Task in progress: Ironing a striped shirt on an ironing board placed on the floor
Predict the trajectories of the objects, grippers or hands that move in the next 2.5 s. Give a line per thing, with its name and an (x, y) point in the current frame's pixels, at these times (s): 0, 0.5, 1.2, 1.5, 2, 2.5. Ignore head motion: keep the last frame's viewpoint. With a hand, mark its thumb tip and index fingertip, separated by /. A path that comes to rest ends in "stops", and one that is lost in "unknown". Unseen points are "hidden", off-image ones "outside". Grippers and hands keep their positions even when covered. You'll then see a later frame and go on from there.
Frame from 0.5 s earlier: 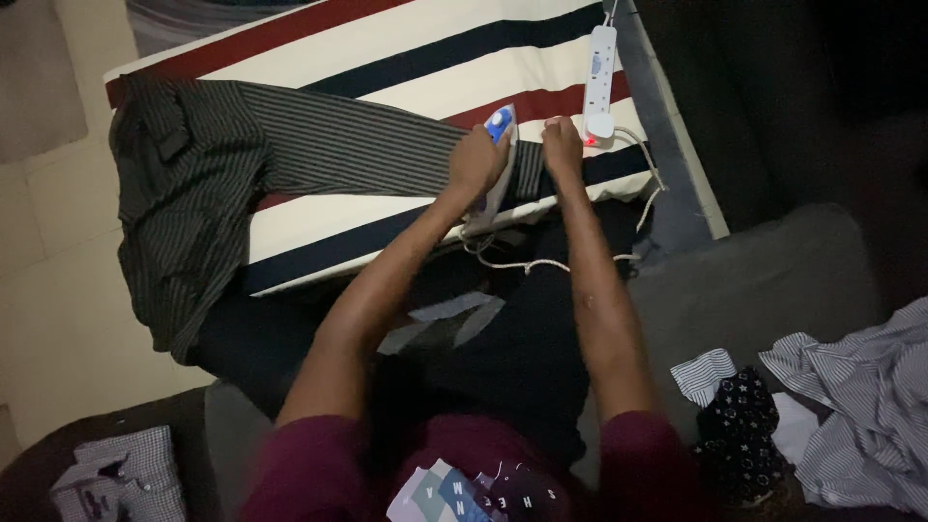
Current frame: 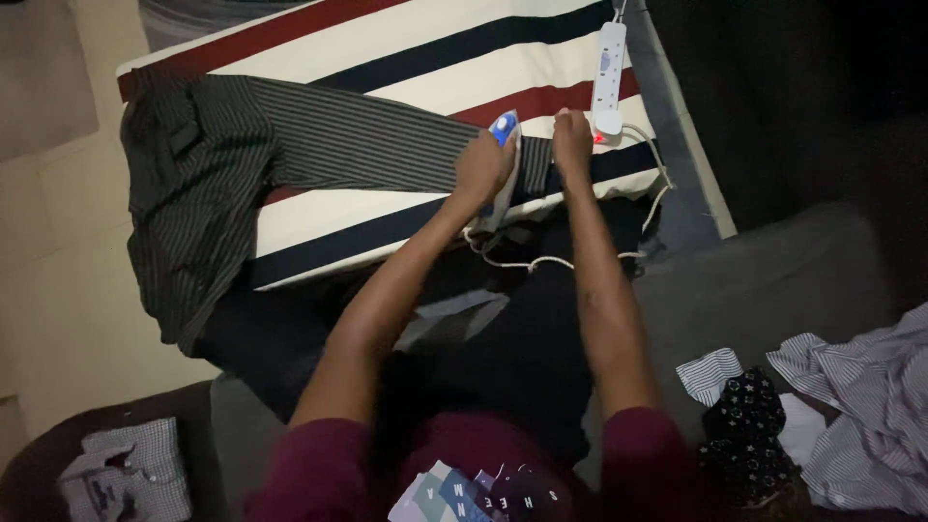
blue and white clothes iron: (497, 168) (504, 162) (510, 179) (491, 187) (400, 148) (431, 152)
left hand: (515, 136)/(492, 147) (518, 139)/(494, 148) (520, 154)/(497, 165) (493, 155)/(482, 175) (409, 150)/(398, 133) (430, 154)/(423, 139)
right hand: (562, 110)/(558, 121) (585, 105)/(573, 112) (612, 101)/(599, 105) (598, 100)/(591, 104) (580, 100)/(571, 109) (529, 137)/(542, 131)

